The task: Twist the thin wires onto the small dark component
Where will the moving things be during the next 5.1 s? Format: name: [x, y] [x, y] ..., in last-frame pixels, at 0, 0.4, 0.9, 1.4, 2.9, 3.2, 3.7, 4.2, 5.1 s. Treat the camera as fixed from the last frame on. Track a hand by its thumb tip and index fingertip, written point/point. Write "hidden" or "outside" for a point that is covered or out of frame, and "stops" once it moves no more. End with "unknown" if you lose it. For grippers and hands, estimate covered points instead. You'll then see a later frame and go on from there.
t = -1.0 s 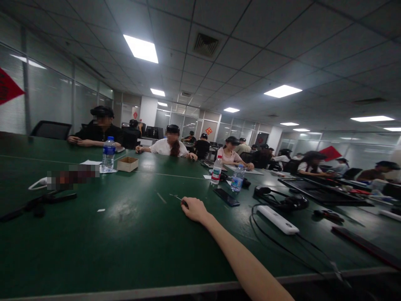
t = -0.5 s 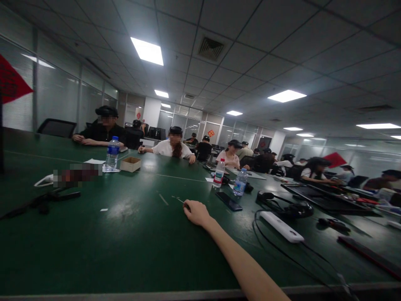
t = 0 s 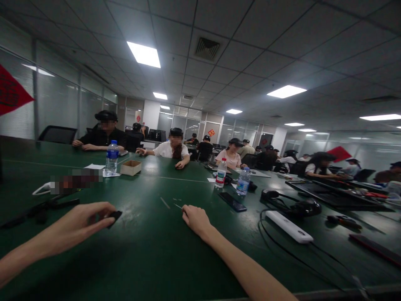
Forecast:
small dark component: [115, 217] [158, 200] [156, 206] [157, 202] [156, 201] [159, 199] [174, 195] stops
thin silver wire: [179, 207] [180, 207] [174, 214] [186, 196] hidden [185, 193] [183, 197] stops
left hand: [110, 220]/[114, 213] [160, 200]/[157, 204] [159, 203]/[156, 206] [159, 198]/[156, 204] [159, 198]/[156, 204] [161, 197]/[159, 199] [176, 198]/[173, 193] [176, 199]/[173, 194] [176, 198]/[177, 196]
right hand: [184, 213]/[184, 214] [184, 214]/[184, 213] [179, 220]/[179, 220] [188, 196]/[190, 197] [201, 191]/[203, 192] [187, 195]/[190, 198] [187, 199]/[189, 204] stops

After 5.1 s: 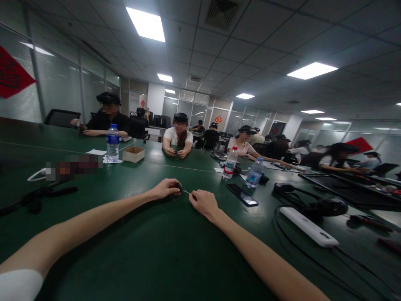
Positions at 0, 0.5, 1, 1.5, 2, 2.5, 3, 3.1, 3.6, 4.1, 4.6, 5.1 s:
left hand: [181, 190]/[181, 188] [181, 190]/[181, 190] [179, 186]/[183, 184] [178, 186]/[181, 183] [180, 185]/[181, 185] [182, 194]/[183, 193] [176, 187]/[179, 189] [176, 187]/[179, 189] [179, 183]/[177, 190] [182, 184]/[177, 192] [182, 184]/[176, 192] [179, 178]/[178, 185]

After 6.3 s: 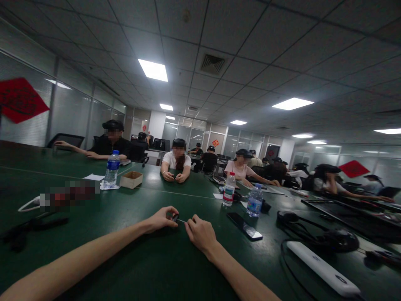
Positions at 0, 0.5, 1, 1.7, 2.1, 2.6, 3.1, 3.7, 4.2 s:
left hand: [177, 225]/[177, 213] [179, 223]/[175, 213] [177, 217]/[174, 211] [176, 215]/[174, 210] [177, 216]/[178, 213] [177, 220]/[179, 216] [178, 224]/[178, 222] [179, 218]/[178, 220] [179, 218]/[177, 219]

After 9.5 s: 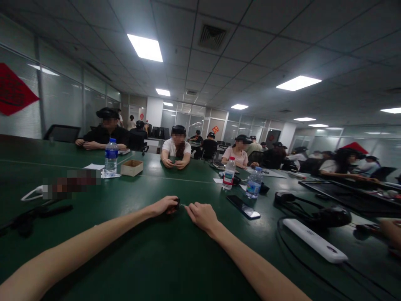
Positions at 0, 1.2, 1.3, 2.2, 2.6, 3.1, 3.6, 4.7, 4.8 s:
left hand: [179, 205]/[178, 206] [182, 207]/[179, 208] [182, 207]/[179, 208] [182, 208]/[179, 209] [182, 208]/[178, 210] [181, 199]/[177, 206] [179, 197]/[176, 207] [180, 199]/[176, 207] [182, 204]/[178, 211]

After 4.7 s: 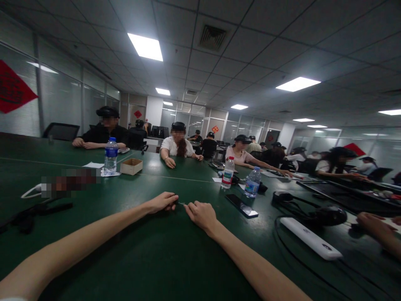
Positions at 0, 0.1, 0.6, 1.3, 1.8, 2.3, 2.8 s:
right hand: [186, 207]/[190, 209] [189, 203]/[192, 207] [188, 204]/[192, 208] [188, 206]/[189, 206] [188, 205]/[188, 205] [188, 205]/[188, 203] [189, 208]/[186, 199]

